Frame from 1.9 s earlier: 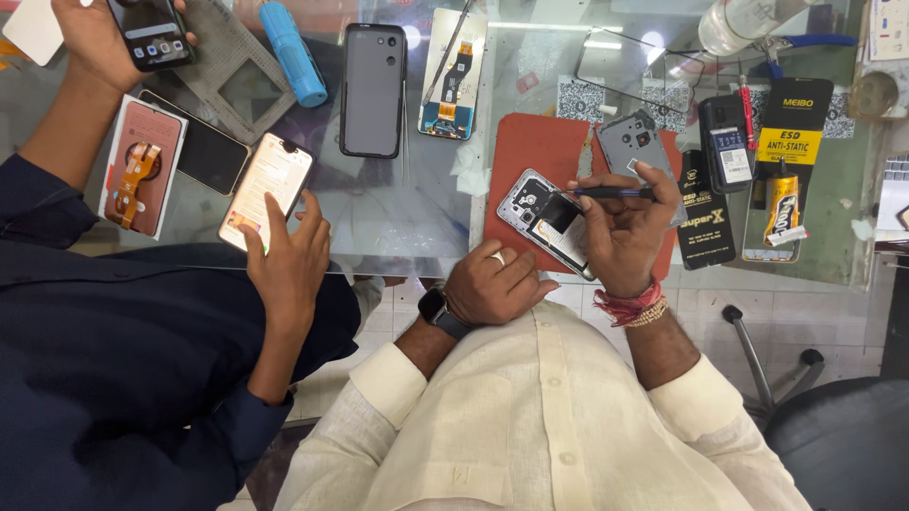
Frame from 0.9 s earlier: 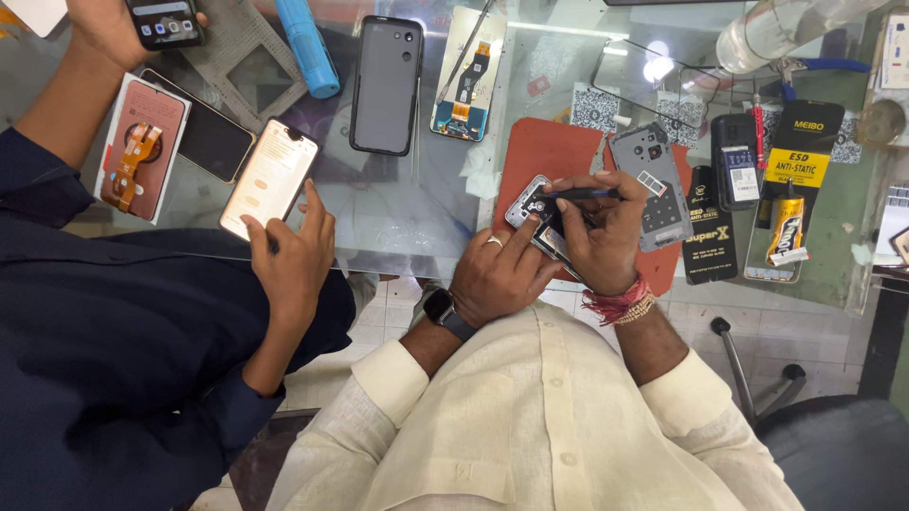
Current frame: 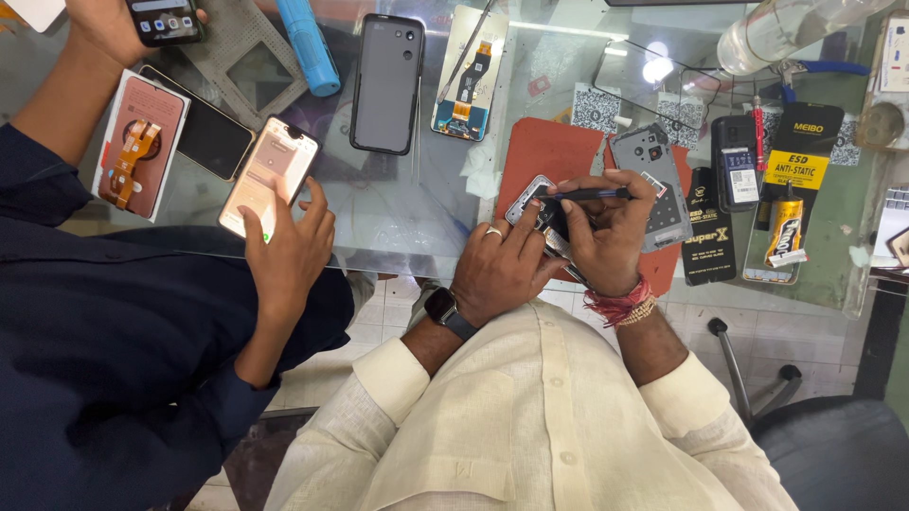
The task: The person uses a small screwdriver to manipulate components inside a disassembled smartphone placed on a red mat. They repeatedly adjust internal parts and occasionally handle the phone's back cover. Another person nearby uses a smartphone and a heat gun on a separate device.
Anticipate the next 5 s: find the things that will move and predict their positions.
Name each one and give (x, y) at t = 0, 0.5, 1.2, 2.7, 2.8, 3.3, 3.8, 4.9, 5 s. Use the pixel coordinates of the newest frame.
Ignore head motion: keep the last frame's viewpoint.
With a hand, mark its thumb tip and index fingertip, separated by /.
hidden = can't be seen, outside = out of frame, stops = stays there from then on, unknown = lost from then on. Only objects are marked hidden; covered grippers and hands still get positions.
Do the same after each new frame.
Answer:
small dark screwdriver: (585, 193) (586, 194) (570, 195) (551, 197) (549, 197) (548, 196) (541, 211) (547, 195) (551, 199)
left hand: (566, 262)/(535, 232) (565, 264)/(533, 238) (563, 260)/(548, 227) (557, 256)/(548, 226) (558, 256)/(543, 233) (566, 259)/(545, 225) (563, 259)/(545, 231) (567, 295)/(561, 262) (568, 290)/(562, 259)
right hand: (567, 202)/(605, 173) (568, 205)/(607, 172) (559, 202)/(590, 157) (553, 201)/(560, 159) (549, 203)/(553, 160) (544, 196)/(552, 157) (545, 196)/(536, 169) (555, 191)/(552, 157) (539, 197)/(552, 159)

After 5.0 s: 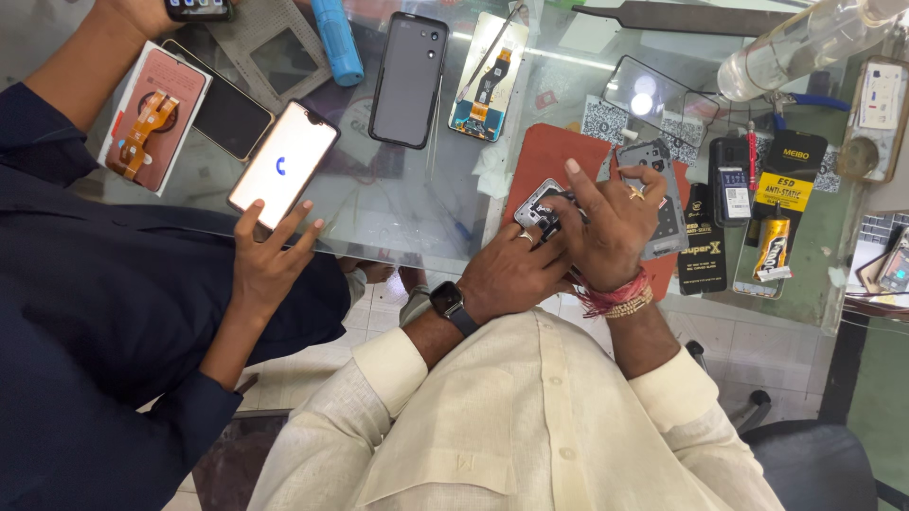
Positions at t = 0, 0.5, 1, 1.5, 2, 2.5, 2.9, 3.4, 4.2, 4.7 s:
small dark screwdriver: (564, 199) (564, 191) (570, 190) (573, 195) (553, 200) (559, 193) (558, 194) (565, 190) (587, 198) (570, 197)
right hand: (551, 197)/(569, 159) (568, 188)/(565, 153) (569, 196)/(577, 152) (564, 198)/(592, 154) (561, 204)/(548, 163) (551, 191)/(555, 155) (559, 191)/(560, 157) (557, 202)/(570, 154) (572, 203)/(624, 158) (552, 201)/(588, 162)

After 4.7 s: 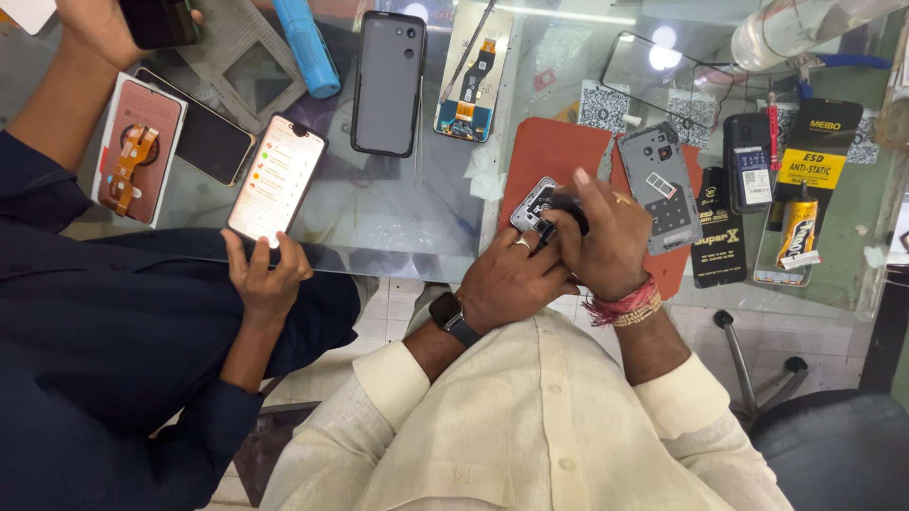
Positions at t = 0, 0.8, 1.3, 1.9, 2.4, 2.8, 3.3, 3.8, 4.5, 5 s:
small dark screwdriver: (564, 203) (554, 204) (737, 220) (727, 236) (725, 234) (740, 238) (700, 256) (686, 266) (691, 263) (684, 256)
disassembled smartphone with exposed internals: (558, 229) (560, 231) (576, 236) stops
left hand: (573, 291)/(566, 260) (576, 289)/(569, 261) (577, 291)/(580, 247) (578, 292)/(580, 247) (576, 293)/(578, 248) (576, 291)/(579, 247) (578, 292)/(582, 249) (591, 293)/(606, 269) (593, 300)/(606, 284) (591, 298)/(601, 284)
right hand: (547, 206)/(580, 167) (542, 205)/(551, 174) (705, 221)/(815, 206) (698, 236)/(791, 224) (695, 232)/(786, 216) (709, 234)/(808, 225) (677, 255)/(779, 241) (661, 265)/(754, 246) (666, 261)/(757, 239) (663, 256)/(751, 228)

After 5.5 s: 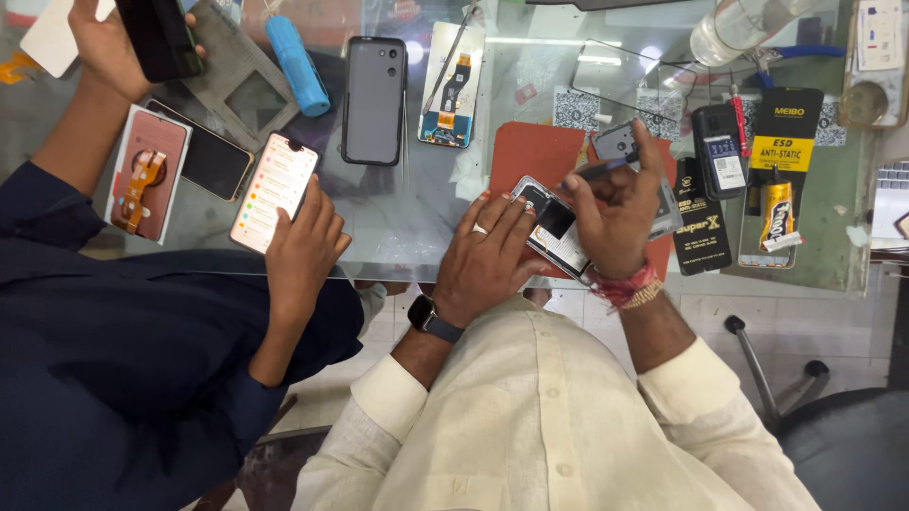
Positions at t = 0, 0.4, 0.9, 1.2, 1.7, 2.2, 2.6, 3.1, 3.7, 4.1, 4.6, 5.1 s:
small dark screwdriver: (599, 169) (587, 160) (586, 159) (585, 159) (592, 160) (585, 162) (576, 169) (576, 170) (553, 173) (546, 169) (550, 175) hidden
left hand: (547, 267)/(529, 211) (547, 263)/(524, 212) (548, 265)/(525, 213) (551, 265)/(531, 204) (556, 260)/(533, 208) (557, 261)/(533, 209) (553, 261)/(533, 213) (553, 261)/(535, 213) (557, 262)/(540, 201) (559, 263)/(538, 206) (562, 298)/(573, 254) (561, 307)/(583, 251)
right hand: (574, 179)/(638, 129) (566, 168)/(626, 111) (564, 167)/(621, 111) (563, 168)/(621, 111) (567, 169)/(627, 115) (563, 170)/(619, 118) (556, 173)/(608, 126) (554, 174)/(602, 131) (545, 176)/(543, 143) (528, 180)/(543, 136) (536, 172)/(538, 137) (549, 170)/(534, 137)

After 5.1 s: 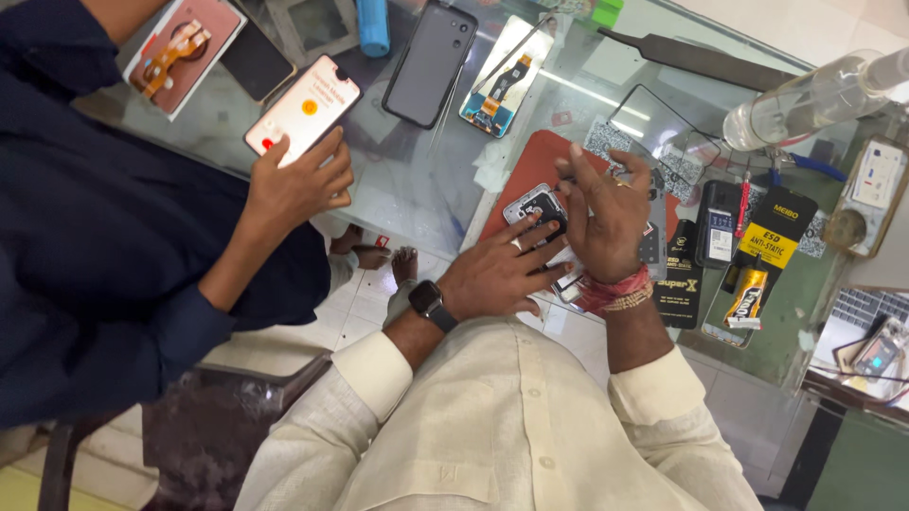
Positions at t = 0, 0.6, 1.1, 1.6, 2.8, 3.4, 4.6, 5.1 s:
small dark screwdriver: hidden hidden (565, 183) (576, 194) (674, 278) (630, 306) (638, 303) (639, 305)
left hand: (533, 316)/(572, 270) (540, 282)/(565, 268) (538, 286)/(558, 270) (536, 288)/(553, 273) (541, 285)/(571, 275) (539, 297)/(569, 292) stops
right hand: (571, 181)/(571, 143) (562, 179)/(564, 147) (560, 183)/(570, 144) (556, 195)/(600, 158) (651, 268)/(726, 275) (615, 299)/(692, 299) (627, 297)/(701, 302) (626, 297)/(701, 302)

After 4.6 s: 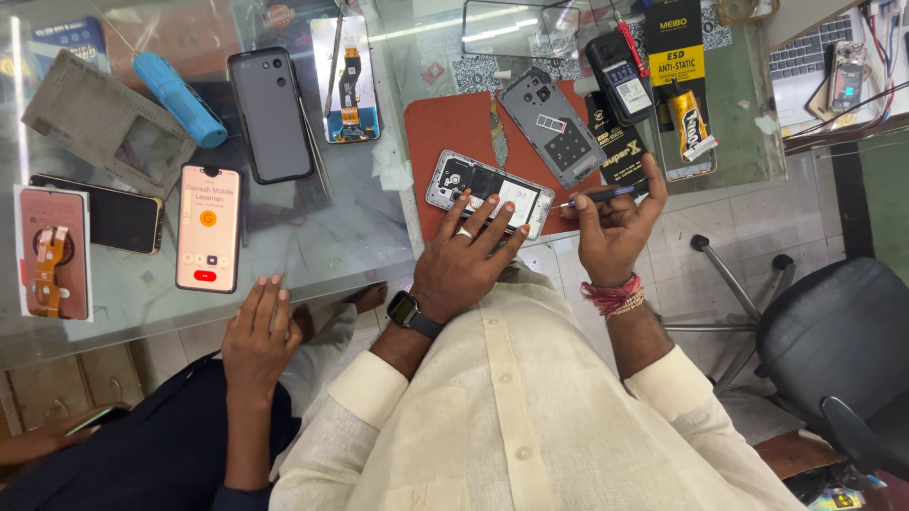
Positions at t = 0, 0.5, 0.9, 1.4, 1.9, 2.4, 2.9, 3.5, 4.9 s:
small dark screwdriver: (596, 196) (597, 197) (586, 203) (564, 203) (565, 201) (569, 198) hidden hidden (564, 206)
right hand: (583, 197)/(648, 159) (582, 197)/(647, 159) (568, 204)/(612, 167) (555, 203)/(564, 172) (575, 202)/(570, 170) (557, 209)/(570, 171) (558, 209)/(574, 171) (560, 206)/(577, 169) (554, 208)/(571, 183)

